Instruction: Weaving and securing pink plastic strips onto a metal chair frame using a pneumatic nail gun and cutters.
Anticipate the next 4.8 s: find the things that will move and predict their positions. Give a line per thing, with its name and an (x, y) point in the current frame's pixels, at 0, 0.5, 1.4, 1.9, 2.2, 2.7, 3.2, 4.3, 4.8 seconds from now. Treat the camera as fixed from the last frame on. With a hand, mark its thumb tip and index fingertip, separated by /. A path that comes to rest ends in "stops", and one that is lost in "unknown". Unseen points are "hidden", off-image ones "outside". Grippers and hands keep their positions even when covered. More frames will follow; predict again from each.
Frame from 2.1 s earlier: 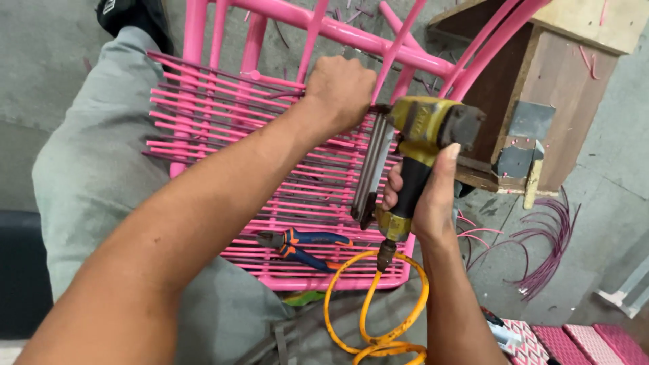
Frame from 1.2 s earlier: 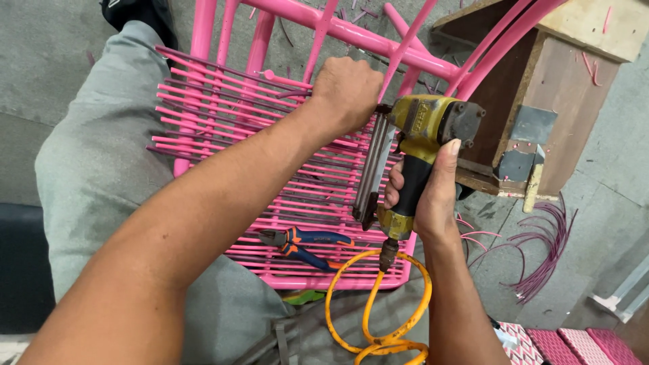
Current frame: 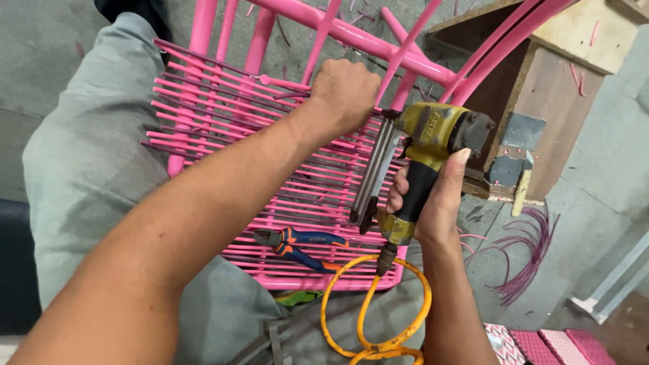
yellow pneumatic nail gun with orange hose: (423, 157) (412, 149) (425, 174) (373, 178) (297, 132) (274, 116) (276, 117) (314, 144) (311, 142)
pink metal chair frame: (316, 164) (316, 164) (316, 164) (281, 150) (254, 145) (236, 144) (227, 146) (262, 145) (264, 143)
pink plastic strip: (287, 85) (291, 86) (284, 81) (180, 35) (188, 37) (197, 36) (197, 38) (201, 45) (190, 37)
purple plastic strip: (291, 95) (293, 96) (283, 93) (167, 58) (177, 62) (185, 62) (185, 63) (190, 67) (177, 58)
left hand: (364, 96)/(363, 96) (360, 98)/(360, 97) (359, 89)/(356, 93) (258, 54)/(259, 54) (261, 60)/(262, 61) (262, 66)/(262, 69) (264, 67)/(263, 68) (269, 67)/(270, 68) (262, 61)/(263, 59)
right hand: (474, 154)/(406, 158) (459, 145)/(397, 159) (471, 176)/(408, 187) (437, 182)/(367, 186) (364, 125)/(311, 161) (337, 100)/(294, 134) (337, 107)/(296, 148) (382, 143)/(328, 167) (374, 141)/(322, 173)

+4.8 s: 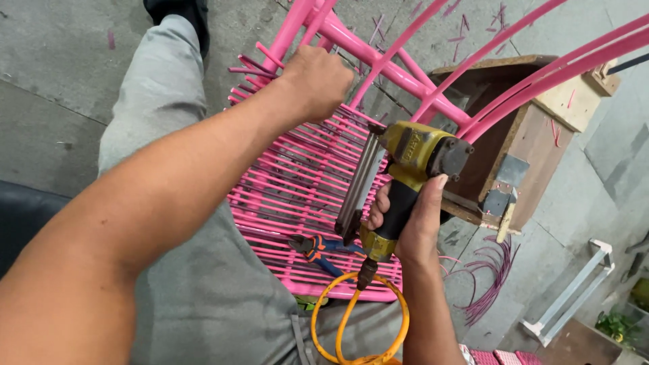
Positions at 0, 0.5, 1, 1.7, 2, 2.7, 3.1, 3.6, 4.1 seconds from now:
yellow pneumatic nail gun with orange hose: (407, 174) (389, 155) (396, 198) (389, 193) stops
pink metal chair frame: (330, 162) (317, 161) (337, 158) (343, 158) stops
pink plastic strip: (271, 57) (270, 61) (272, 58) (356, 105) (363, 101) stops
purple plastic strip: (253, 72) (254, 75) (258, 65) (252, 46) (262, 43) (262, 55) (260, 57) (259, 59) (253, 60)
left hand: (331, 90)/(329, 87) (326, 95)/(328, 91) (325, 104)/(324, 97) (338, 90)/(337, 91) (353, 88)/(352, 88) (354, 89)/(353, 91) (349, 95)/(353, 99) stops
right hand: (451, 180)/(390, 197) (434, 152)/(375, 176) (380, 222)/(407, 184) (369, 112)/(371, 110) (374, 106)/(371, 107) (372, 107)/(372, 103) (369, 110)/(370, 107) (370, 107)/(370, 105) (368, 104)/(369, 105)

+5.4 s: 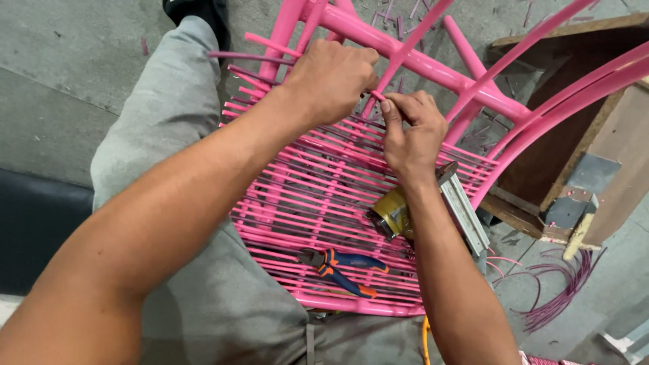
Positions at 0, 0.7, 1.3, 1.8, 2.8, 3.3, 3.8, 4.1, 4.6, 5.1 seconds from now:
blue and orange cutters: (338, 265) (338, 265) (338, 265) (338, 265) (336, 262) (413, 158) (392, 142) (352, 223) (351, 253) (352, 251)
pink metal chair frame: (352, 164) (352, 164) (352, 164) (352, 164) (352, 164) (360, 163) (360, 154) stops
pink plastic strip: (377, 95) (377, 102) (286, 93) (382, 109) (394, 110) (391, 111) (389, 100) (388, 110) (401, 126) (405, 125)
purple plastic strip: (253, 58) (257, 54) (249, 79) (243, 82) (254, 70) (246, 69) (255, 64) (243, 63) (269, 32) (258, 89)
left hand: (361, 87)/(362, 90) (357, 92)/(354, 93) (370, 114)/(366, 110) (369, 106)/(364, 108) (359, 101)/(372, 98) (362, 111)/(372, 103) (362, 97)/(365, 85) (355, 102)/(361, 106) (377, 105)/(374, 101) (385, 115)/(385, 112)
right hand: (384, 102)/(386, 98) (382, 111)/(384, 104) (386, 110)/(387, 102) (389, 113)/(389, 106) (329, 296)/(347, 246) (406, 199)/(437, 154) (369, 148)/(376, 147) (348, 247)/(364, 222) (355, 278)/(379, 248) (357, 277)/(384, 247)

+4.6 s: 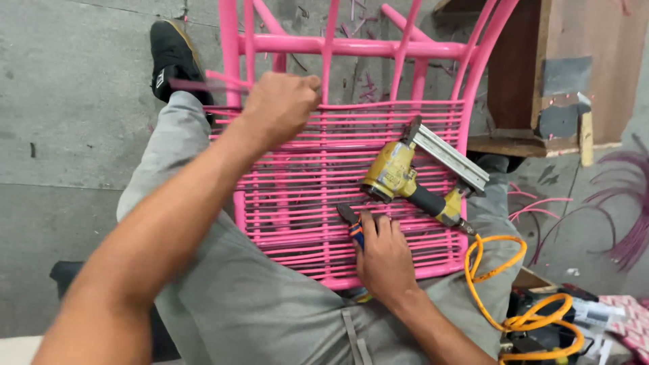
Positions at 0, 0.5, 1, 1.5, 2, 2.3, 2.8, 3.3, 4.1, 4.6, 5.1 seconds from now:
yellow pneumatic nail gun with orange hose: (412, 182) (412, 182) (412, 182) (412, 182) (412, 182) (406, 178) (353, 141) (325, 135) (325, 132) (358, 153) (374, 161)
pink metal chair frame: (340, 150) (340, 150) (340, 150) (340, 150) (340, 150) (340, 156) (330, 158) (309, 165) (278, 163) (295, 160) (295, 156)
pink plastic strip: (335, 106) (332, 103) (335, 98) (335, 99) (331, 101) (324, 107) (241, 82) (248, 80) (249, 83) (240, 84) (281, 100)
purple plastic strip: (205, 86) (208, 124) (227, 115) (227, 123) (218, 108) (220, 110) (241, 96) (249, 93) (245, 93) (239, 96) (172, 105)
left hand: (307, 100)/(305, 98) (311, 103)/(313, 102) (322, 100)/(315, 97) (322, 101)/(318, 98) (312, 106)/(310, 101) (299, 109)/(304, 104) (299, 110)/(303, 95) (303, 104)/(304, 89) (299, 111)/(304, 88) (295, 111)/(298, 95) (248, 91)/(246, 85)
right hand: (357, 245)/(364, 210) (360, 244)/(369, 208) (360, 242)/(367, 207) (360, 241)/(367, 206) (376, 238)/(390, 206) (404, 206)/(427, 157) (383, 122)/(347, 146) (353, 115)/(329, 149) (350, 117)/(330, 148) (400, 146)/(358, 173) (417, 158)/(370, 177)

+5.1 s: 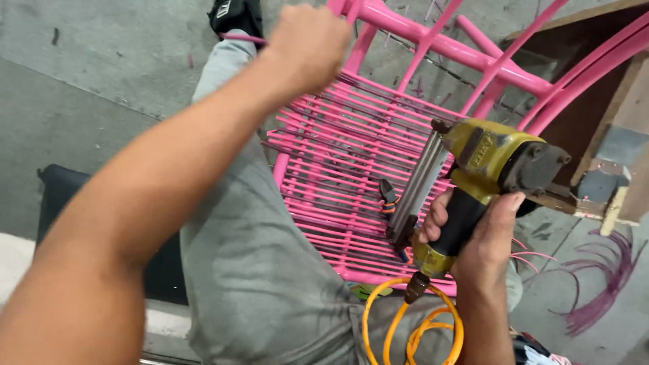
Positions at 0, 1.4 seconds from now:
yellow pneumatic nail gun with orange hose: (472, 182) (362, 104)
pink metal chair frame: (380, 147) (324, 136)
purple plastic strip: (245, 39) (239, 3)
left hand: (331, 57)/(331, 49) (303, 55)/(305, 37)
right hand: (530, 197)/(448, 195) (401, 92)/(350, 134)

